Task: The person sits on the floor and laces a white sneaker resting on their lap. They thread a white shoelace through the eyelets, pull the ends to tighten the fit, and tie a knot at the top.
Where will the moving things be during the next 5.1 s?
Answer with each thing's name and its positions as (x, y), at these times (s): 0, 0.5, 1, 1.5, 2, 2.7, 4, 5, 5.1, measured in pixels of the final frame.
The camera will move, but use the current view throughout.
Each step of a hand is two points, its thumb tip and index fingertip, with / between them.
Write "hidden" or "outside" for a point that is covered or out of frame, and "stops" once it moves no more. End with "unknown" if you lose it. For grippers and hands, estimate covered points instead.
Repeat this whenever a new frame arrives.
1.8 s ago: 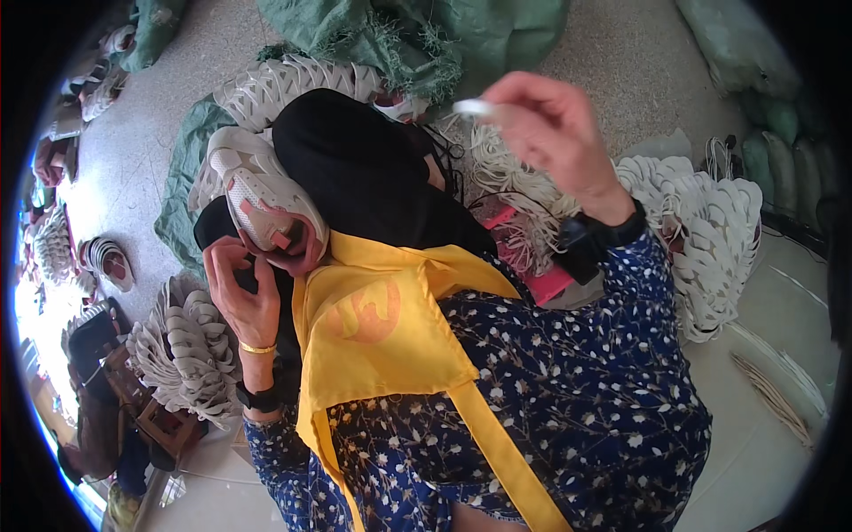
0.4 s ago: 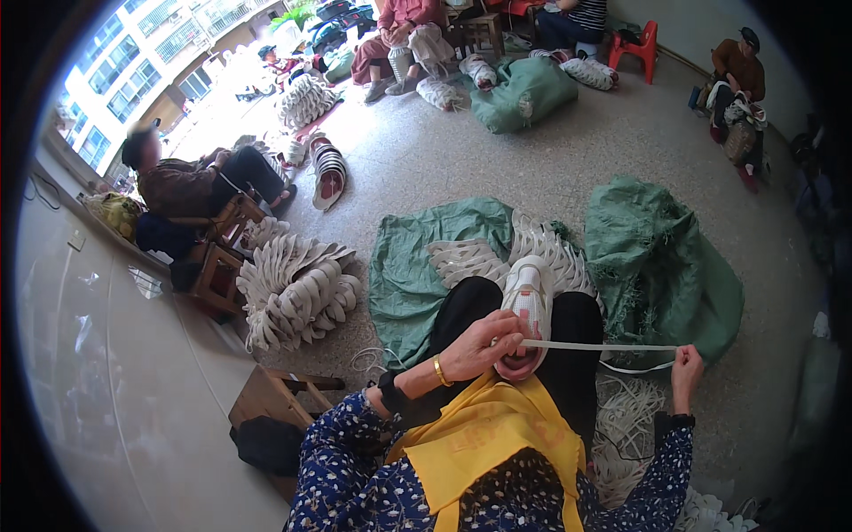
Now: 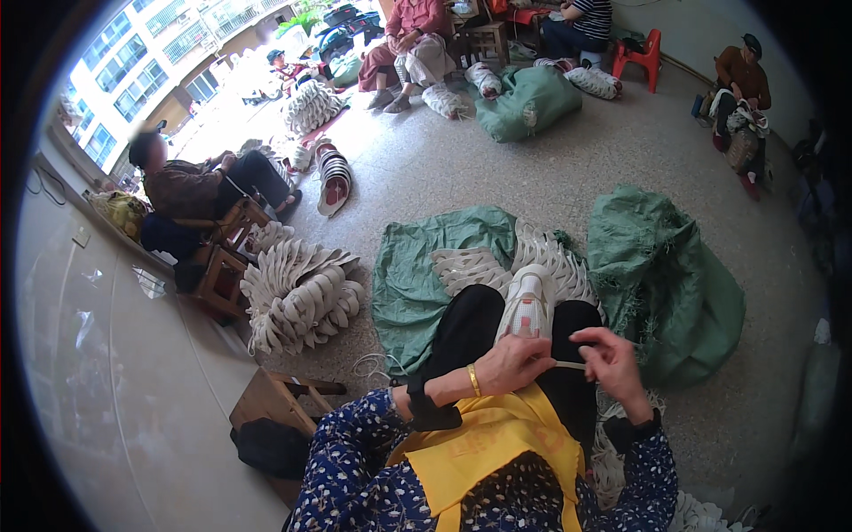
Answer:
white shoelace: (568, 364) (545, 349) (525, 351) (534, 357) (536, 360) (547, 320) (538, 313) stops
left hand: (550, 364)/(542, 361) (534, 349)/(525, 345) (507, 332)/(502, 322) (512, 343)/(505, 332) (516, 348)/(508, 339) (528, 316)/(511, 309) stops
right hand: (583, 353)/(576, 340) (553, 351)/(553, 349) (539, 350)/(540, 344) (546, 358)/(546, 352) (547, 361)/(549, 359) (551, 323)/(556, 326) (544, 315)/(547, 313) stops

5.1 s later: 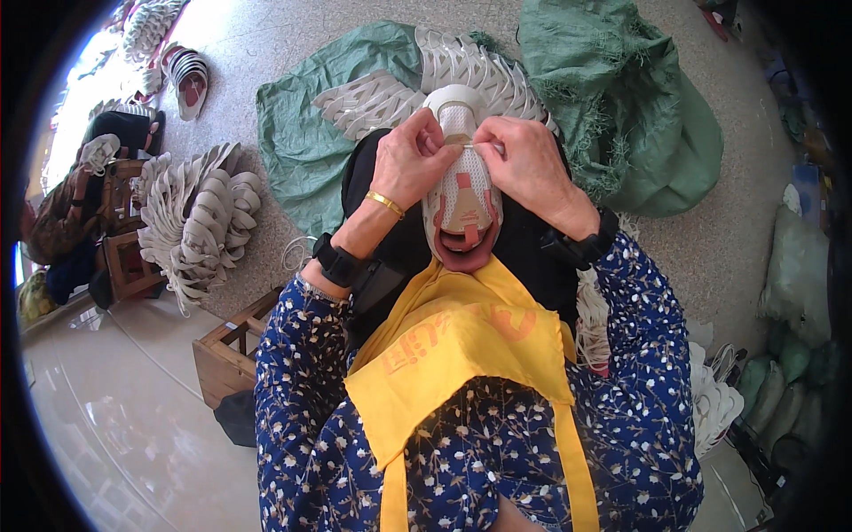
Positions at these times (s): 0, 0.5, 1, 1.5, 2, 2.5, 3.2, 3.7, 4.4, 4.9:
white shoelace: (469, 146) (457, 145) (451, 148) (450, 145) (441, 145) (445, 142) (441, 143) (434, 141) (418, 142) (420, 139)
left hand: (459, 149)/(434, 147) (453, 151)/(432, 145) (435, 152)/(429, 146) (441, 149)/(438, 141) (353, 144)/(347, 142) (367, 179)/(357, 175) (357, 175)/(356, 170) (281, 188)/(283, 175) (189, 266)/(187, 267) (191, 260)/(191, 260)
right hand: (483, 142)/(486, 144) (471, 143)/(473, 140) (469, 148)/(473, 143) (462, 146)/(466, 136) (509, 154)/(510, 151) (518, 158)/(515, 150) (531, 161)/(532, 160) (594, 168)/(590, 164) (680, 206)/(676, 202) (703, 233)/(700, 231)

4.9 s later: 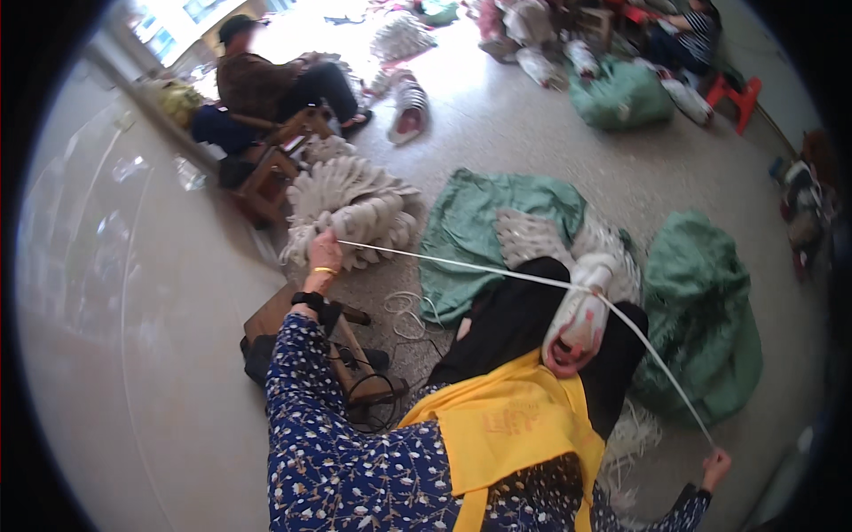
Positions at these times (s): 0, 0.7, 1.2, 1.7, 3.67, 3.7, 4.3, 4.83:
white shoelace: (559, 285) (583, 293) stops
left hand: (334, 237)/(333, 237) (281, 211)/(279, 212) (272, 209)/(270, 209) (296, 200)/(294, 202) (559, 291)/(554, 289) (559, 291)/(554, 289) (570, 284)/(564, 283) (568, 289)/(562, 284)
right hand: (717, 449)/(715, 447) (726, 437)/(723, 437) (731, 433)/(727, 436) (728, 423)/(725, 425) (604, 300)/(604, 298) stops

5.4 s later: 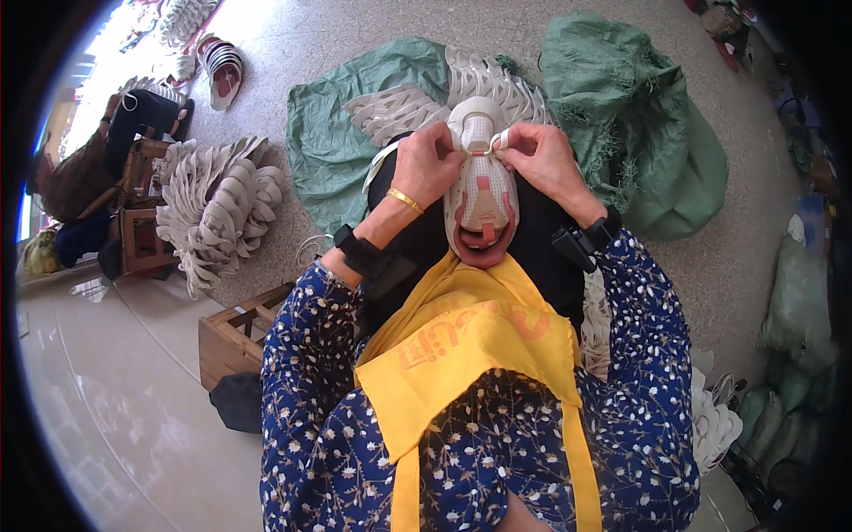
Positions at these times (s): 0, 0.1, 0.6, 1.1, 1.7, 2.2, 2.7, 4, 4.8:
white shoelace: (475, 152) (477, 150) (479, 150) (495, 154) (498, 152) (498, 155) (453, 164) (456, 143) (488, 185)
left hand: (459, 152)/(444, 150) (458, 151)/(440, 151) (468, 160)/(445, 161) (491, 159)/(488, 149) (497, 162)/(491, 151) (492, 156)/(488, 148) (401, 189)/(389, 188) (453, 158)/(453, 146) (459, 155)/(455, 149)
right hand: (498, 149)/(498, 146) (500, 148)/(503, 146) (504, 170)/(509, 146) (504, 161)/(506, 153) (507, 160)/(509, 154) (505, 158)/(507, 153) (490, 164)/(488, 151) (472, 162)/(475, 154) (515, 223)/(527, 224)

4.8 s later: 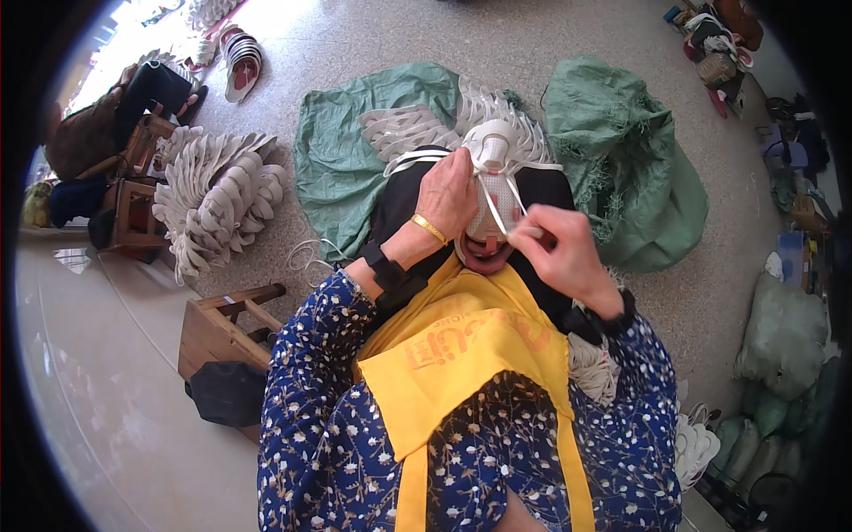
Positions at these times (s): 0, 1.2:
white shoelace: (495, 202) (551, 148)
left hand: (470, 174)/(467, 168) (536, 159)/(535, 165)
right hand: (518, 236)/(529, 237) (560, 112)/(544, 115)

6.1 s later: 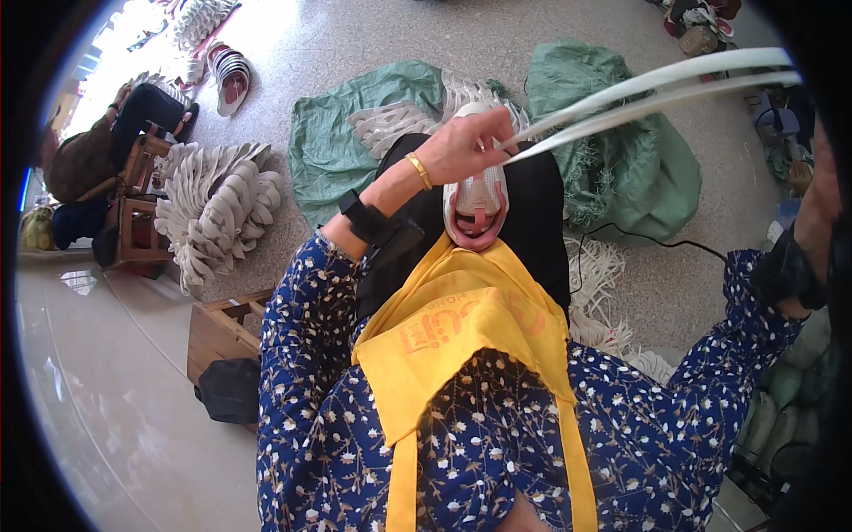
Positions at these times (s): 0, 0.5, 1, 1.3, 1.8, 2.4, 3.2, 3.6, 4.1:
white shoelace: (626, 101) (543, 173) (430, 177) (468, 162) (479, 163) (479, 164) (481, 164) (492, 168) (484, 164)
left hand: (503, 150)/(500, 138) (421, 182)/(402, 181) (313, 243)/(303, 230) (423, 172)/(415, 166) (462, 148)/(454, 143) (461, 156)/(456, 148) (459, 160)/(456, 150) (458, 164)/(459, 155) (468, 172)/(455, 167)

